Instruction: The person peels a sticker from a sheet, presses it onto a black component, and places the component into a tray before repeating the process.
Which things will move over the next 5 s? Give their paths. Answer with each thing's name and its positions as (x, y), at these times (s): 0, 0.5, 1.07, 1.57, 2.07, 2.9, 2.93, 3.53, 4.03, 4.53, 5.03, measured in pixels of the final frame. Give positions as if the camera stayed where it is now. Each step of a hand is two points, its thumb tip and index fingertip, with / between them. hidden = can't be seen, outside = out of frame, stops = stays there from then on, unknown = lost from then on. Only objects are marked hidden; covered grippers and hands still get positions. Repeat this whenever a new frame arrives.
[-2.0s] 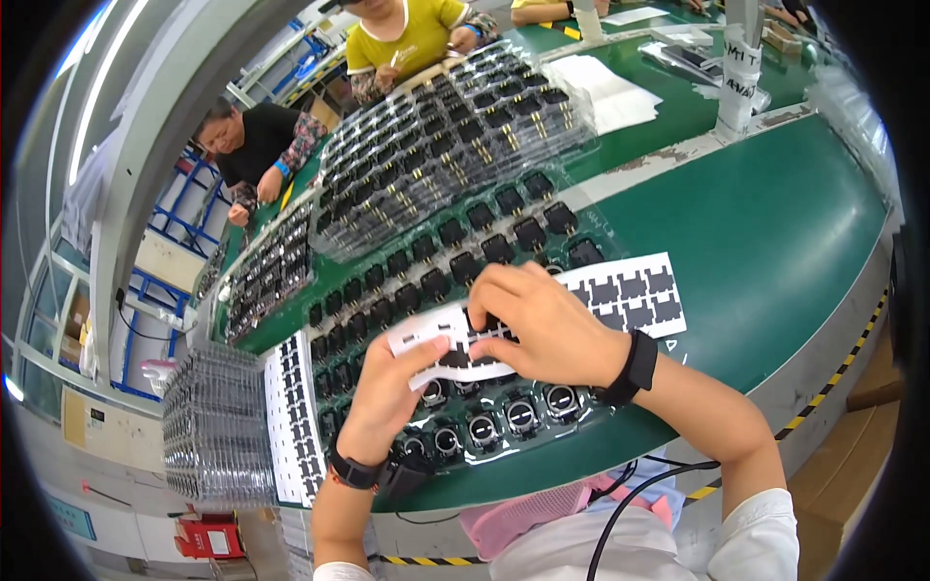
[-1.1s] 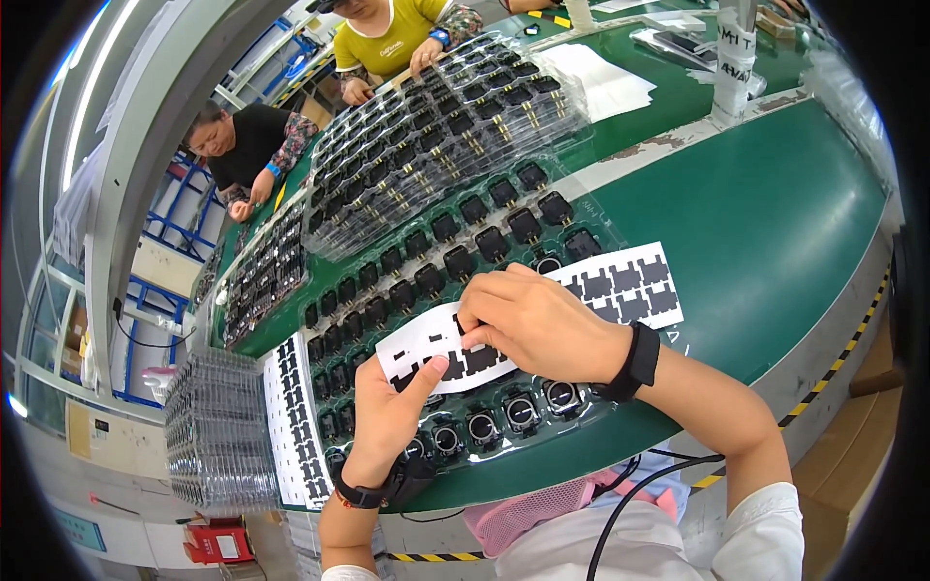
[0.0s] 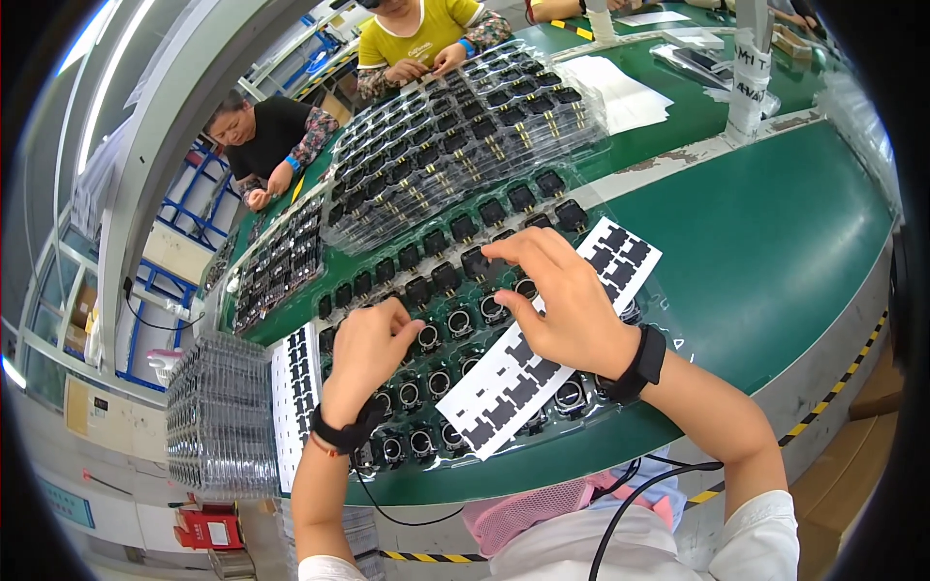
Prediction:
white sheet of black stickers: (543, 349) (543, 349) (543, 349) (543, 349) (543, 349) (543, 349) (543, 349) (543, 349) (543, 349) (522, 346) (512, 291)
black component with gold pins: (427, 337) (426, 337) (484, 319) (465, 315) (454, 319) (453, 336) (457, 339) (379, 320) (371, 331) (403, 350) hidden
black die-cut sticker: (491, 267) (480, 282) (483, 283) (461, 306) (452, 315) (449, 335) (453, 338) (378, 319) (370, 330) hidden hidden
black die-cut sticker: hidden hidden hidden hidden hidden hidden hidden hidden hidden (460, 352) (440, 308)
left hand: (421, 329)/(403, 323) (438, 340)/(411, 319) (482, 343)/(473, 297) (466, 335)/(453, 292) (460, 338)/(447, 299) (460, 340)/(443, 314) (459, 342)/(445, 317) (374, 327)/(378, 304) (368, 332)/(360, 316) (388, 339)/(380, 338) (389, 333)/(390, 325)
right hand: (503, 281)/(496, 255) (514, 296)/(502, 284) (503, 291)/(501, 273) (481, 312)/(477, 302) (473, 314)/(466, 308) (466, 326)/(473, 311) (468, 326)/(477, 309) (489, 364)/(477, 345) (495, 363)/(462, 349) (480, 327)/(453, 323) (492, 289)/(474, 282)

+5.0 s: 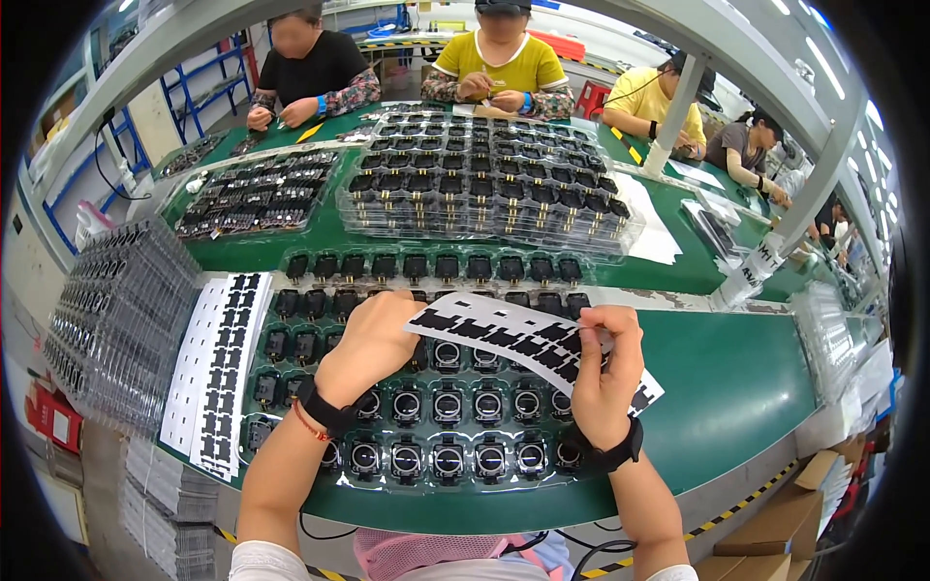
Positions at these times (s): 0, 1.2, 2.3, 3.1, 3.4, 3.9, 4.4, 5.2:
white sheet of black stickers: (535, 337) (509, 342) (502, 323) (479, 281) stops
black component with gold pins: (448, 353) hidden hidden hidden hidden (490, 325) (513, 340) (524, 347)
black die-cut sticker: (536, 325) (562, 318) (610, 301) (621, 308) (629, 312) (565, 310) (526, 334) (531, 343)
left hand: (417, 325)/(420, 316) (545, 335)/(545, 306) (510, 314)/(503, 304) (531, 346)/(507, 330) (536, 354)/(525, 324) (514, 342)/(518, 305) (518, 361)/(523, 322) (531, 360)/(535, 332)
right hand: (592, 329)/(588, 316) (555, 346)/(575, 322) (608, 311)/(610, 302) (629, 324)/(635, 308) (633, 328)/(636, 320) (582, 324)/(590, 311) (544, 344)/(548, 336) (544, 349)/(566, 328)

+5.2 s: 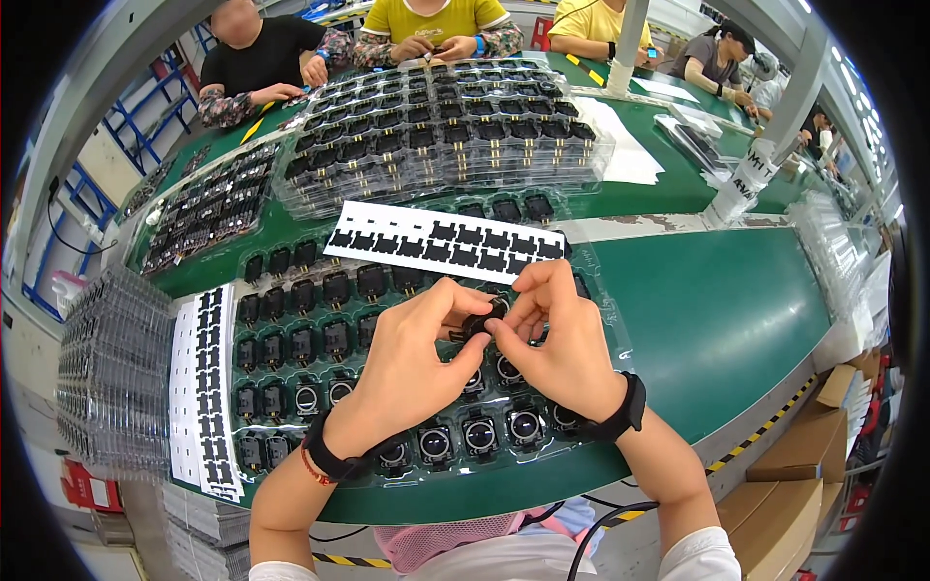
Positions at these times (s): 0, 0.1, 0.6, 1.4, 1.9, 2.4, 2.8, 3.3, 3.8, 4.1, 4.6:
white sheet of black stickers: (445, 243) (445, 243) (445, 243) (445, 243) (406, 240) (443, 291) (452, 294) (461, 294) (458, 264) (488, 246) (488, 246)
black component with gold pins: (478, 324) (476, 325) (431, 302) (416, 322) (411, 329) hidden hidden hidden hidden hidden hidden
black die-cut sticker: (478, 322) (476, 324) (431, 301) (416, 320) (411, 327) hidden hidden hidden hidden hidden hidden
black die-cut sticker: (445, 231) (445, 231) (445, 231) (445, 231) (413, 227) (494, 299) (493, 299) (521, 282) (585, 252) (570, 258) (590, 260)
left hand: (482, 342)/(479, 309) (480, 341)/(480, 308) (444, 308)/(446, 273) (424, 309)/(414, 299) (394, 258)/(398, 237) (481, 339)/(476, 297) (485, 337)/(476, 299) (489, 325)/(479, 286) (493, 301)/(485, 283) (489, 316)/(462, 295) (510, 339)/(498, 293)
right hand: (498, 326)/(521, 295) (500, 326)/(525, 294) (511, 315)/(516, 293) (500, 339)/(510, 285) (495, 352)/(475, 306) (502, 332)/(511, 313) (506, 322)/(509, 310) (538, 287)/(529, 280) (585, 263)/(584, 242) (568, 276)/(571, 249) (585, 267)/(592, 252)

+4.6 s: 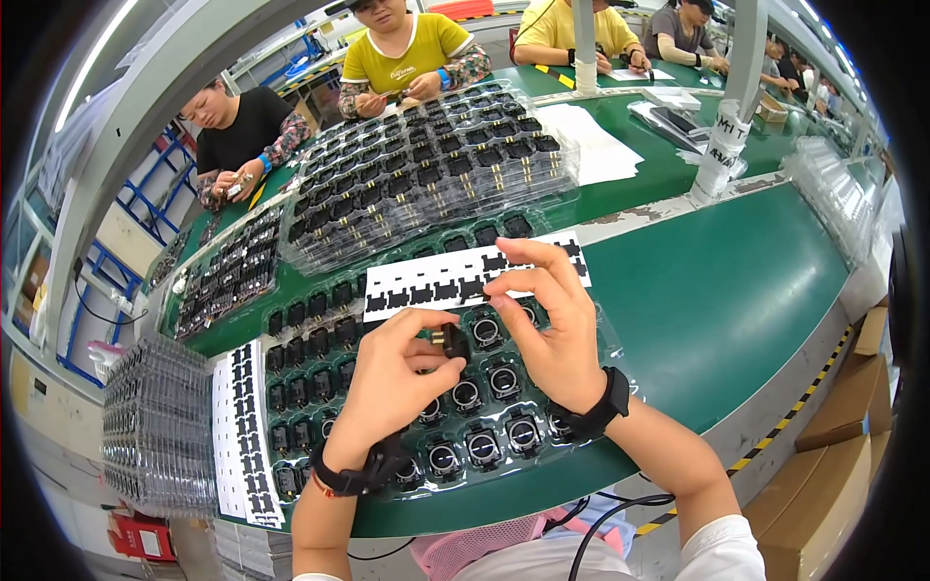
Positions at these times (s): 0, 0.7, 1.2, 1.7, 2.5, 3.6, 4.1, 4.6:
black component with gold pins: (452, 341) (450, 332) (450, 338) (465, 332) (472, 329) (434, 352) (438, 339) (449, 340)
black die-cut sticker: (480, 295) (451, 321) (446, 329) (512, 323) (539, 326) (487, 348) (451, 337) (463, 338)
left hand: (459, 362)/(446, 325) (445, 357)/(434, 316) (452, 359)/(439, 320) (515, 349)/(495, 313) (530, 346)/(515, 317) (490, 357)/(473, 327) (448, 339)/(442, 319) (461, 326)/(451, 315)
right hand: (502, 295)/(500, 282) (466, 332)/(467, 324) (461, 334)/(461, 322) (524, 322)/(532, 307) (546, 329)/(556, 315) (505, 354)/(510, 333) (566, 252)/(571, 240) (582, 271)/(594, 242)

